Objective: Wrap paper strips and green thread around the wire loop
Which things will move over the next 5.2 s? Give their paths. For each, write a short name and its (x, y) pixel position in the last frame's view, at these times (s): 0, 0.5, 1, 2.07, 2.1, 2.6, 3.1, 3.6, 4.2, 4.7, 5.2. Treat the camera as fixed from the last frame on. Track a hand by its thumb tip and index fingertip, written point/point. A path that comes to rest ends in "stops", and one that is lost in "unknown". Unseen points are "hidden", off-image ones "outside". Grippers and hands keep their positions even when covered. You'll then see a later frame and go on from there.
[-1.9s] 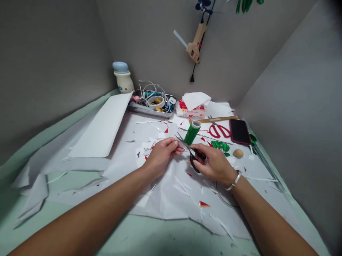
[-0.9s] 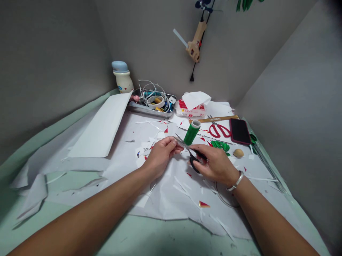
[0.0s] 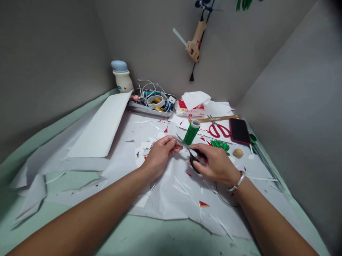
black-handled scissors: (192, 152) (192, 152) (192, 152) (195, 149) (195, 149) (192, 152) (192, 152) (197, 147) (199, 145) (203, 142) (196, 146)
small red and white paper cutout: (178, 142) (179, 142) (179, 142) (178, 142) (178, 142) (181, 144) (181, 145) (182, 146) (190, 152) (189, 146) (185, 146)
left hand: (178, 139)/(180, 142) (178, 140)/(180, 143) (178, 140)/(180, 144) (179, 141)/(180, 145) (179, 142)/(180, 145) (181, 143)/(182, 147) (182, 144)/(182, 149) (183, 146)/(185, 149) (191, 159)/(192, 153) (186, 147)/(183, 141) (184, 144)/(183, 144)
right hand: (195, 162)/(189, 149) (195, 162)/(189, 149) (196, 161)/(189, 150) (196, 158)/(193, 148) (196, 158)/(193, 148) (195, 162)/(189, 150) (196, 162)/(189, 150) (195, 155)/(194, 144) (192, 154)/(195, 141) (195, 149)/(200, 137) (191, 154)/(193, 142)

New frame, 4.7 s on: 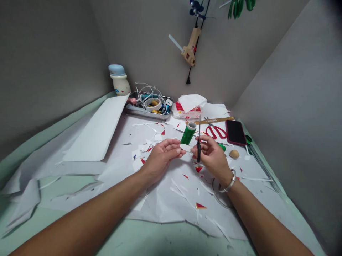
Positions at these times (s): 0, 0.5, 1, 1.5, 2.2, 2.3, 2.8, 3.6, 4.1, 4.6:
black-handled scissors: (199, 144) (193, 148) (190, 153) (189, 153) (189, 154) (190, 154) (190, 154) (192, 151) (193, 149) (193, 152)
small red and white paper cutout: (186, 148) (182, 148) (176, 144) (176, 144) (177, 145) (177, 145) (177, 146) (182, 150) (186, 153) (168, 132)
left hand: (183, 150)/(179, 143) (181, 147)/(180, 147) (176, 143)/(176, 144) (176, 144)/(177, 143) (177, 145)/(179, 145) (177, 145)/(179, 145) (178, 144)/(178, 145) (183, 150)/(182, 149) (189, 153)/(193, 151) (168, 133)/(170, 129)
right hand: (191, 151)/(196, 139) (188, 156)/(190, 144) (193, 162)/(188, 150) (194, 163)/(188, 151) (195, 163)/(188, 152) (195, 163)/(188, 152) (195, 163)/(189, 153) (187, 159)/(187, 147) (188, 157)/(188, 148) (202, 156)/(188, 159)

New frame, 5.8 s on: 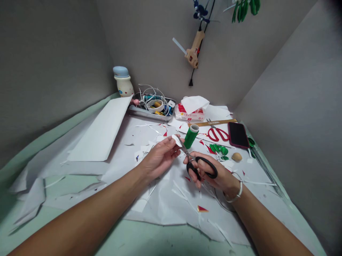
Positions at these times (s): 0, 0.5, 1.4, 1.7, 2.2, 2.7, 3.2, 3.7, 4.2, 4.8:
left hand: (177, 140)/(181, 139) (177, 140)/(179, 139) (176, 139)/(179, 138) (176, 139)/(178, 138) (176, 139)/(179, 137) (172, 138)/(171, 141) (172, 139)/(172, 143) (173, 141)/(172, 144) (174, 142)/(172, 144) (168, 138)/(168, 140)
right hand: (197, 162)/(184, 163) (196, 162)/(185, 164) (192, 165)/(185, 163) (191, 164)/(185, 163) (190, 165)/(184, 162) (183, 169)/(183, 163) (183, 170)/(183, 164) (185, 171)/(185, 164) (185, 171)/(185, 165) (185, 175)/(185, 168)

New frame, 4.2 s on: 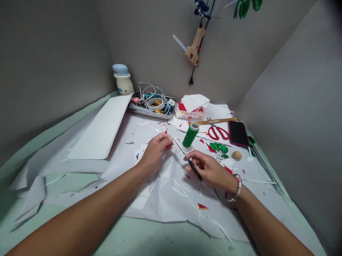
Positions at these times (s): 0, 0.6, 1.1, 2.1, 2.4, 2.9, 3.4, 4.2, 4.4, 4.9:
black-handled scissors: (188, 159) (187, 161) (198, 172) (197, 178) stops
small red and white paper cutout: (175, 142) (171, 141) (169, 141) (187, 150) (184, 151) (183, 151) (184, 154) (186, 157) stops
thin white loop: (228, 194) (228, 194) (228, 194) (228, 194) (228, 194) (229, 193) (232, 173) (188, 156) (183, 151) (184, 154)
left hand: (174, 140)/(172, 143) (169, 137)/(168, 139) (167, 135)/(165, 138) (183, 143)/(187, 146) (183, 146)/(182, 149) (182, 146)/(181, 149) (183, 149)/(182, 152) (186, 151)/(184, 153) stops
right hand: (185, 169)/(185, 163) (185, 173)/(185, 166) (207, 179)/(198, 173) (190, 153)/(190, 158) (193, 151)/(189, 152) (226, 179)/(219, 178) (225, 157)/(226, 159) (194, 157)/(192, 148) (188, 161)/(187, 142) (189, 160)/(185, 146)

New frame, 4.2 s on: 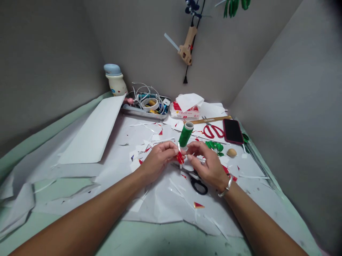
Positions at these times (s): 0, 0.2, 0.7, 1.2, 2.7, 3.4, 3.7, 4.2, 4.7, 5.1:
small red and white paper cutout: (180, 157) (180, 157) (181, 157) (179, 154) (184, 161) (182, 156) (181, 156) (182, 157) (180, 149) (182, 150)
thin white loop: (182, 156) (177, 151) (178, 154) (179, 158) (183, 154) (184, 157) (183, 161) stops
left hand: (181, 151)/(179, 153) (180, 151)/(179, 154) (181, 152)/(180, 156) (178, 150)/(178, 153) (183, 157)/(184, 161) (179, 152)/(180, 156) (179, 151)/(180, 153) (180, 152)/(181, 154) (177, 147)/(178, 144) (180, 152)/(183, 150)
right hand: (189, 157)/(186, 148) (183, 161)/(182, 141) (183, 160)/(179, 146) (189, 157)/(185, 145) (187, 152)/(187, 146) (191, 151)/(190, 147) (188, 156)/(185, 153) (185, 156)/(181, 154) stops

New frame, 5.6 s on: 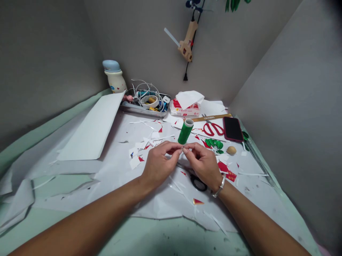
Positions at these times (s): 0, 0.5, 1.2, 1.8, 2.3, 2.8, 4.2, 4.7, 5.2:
black-handled scissors: (191, 174) (191, 174) (191, 174) (191, 174) (191, 174) (191, 174) (201, 177) (202, 158) (200, 158)
small red and white paper cutout: (182, 147) (179, 147) (178, 149) (178, 149) (179, 151) (178, 150) (168, 141) (173, 144) (176, 147)
left hand: (181, 151)/(184, 148) (177, 146)/(179, 148) (175, 143)/(175, 147) (175, 142)/(176, 148) (179, 146)/(178, 148) (178, 143)/(178, 146) (171, 136)/(171, 140) (174, 140)/(175, 142) (178, 143)/(179, 144)
right hand: (185, 151)/(183, 151) (183, 153)/(179, 149) (182, 153)/(180, 153) (183, 154)/(181, 155) (182, 155)/(181, 157) (182, 155)/(180, 152) (214, 181)/(205, 175) (212, 167)/(200, 154) (211, 166)/(199, 158)

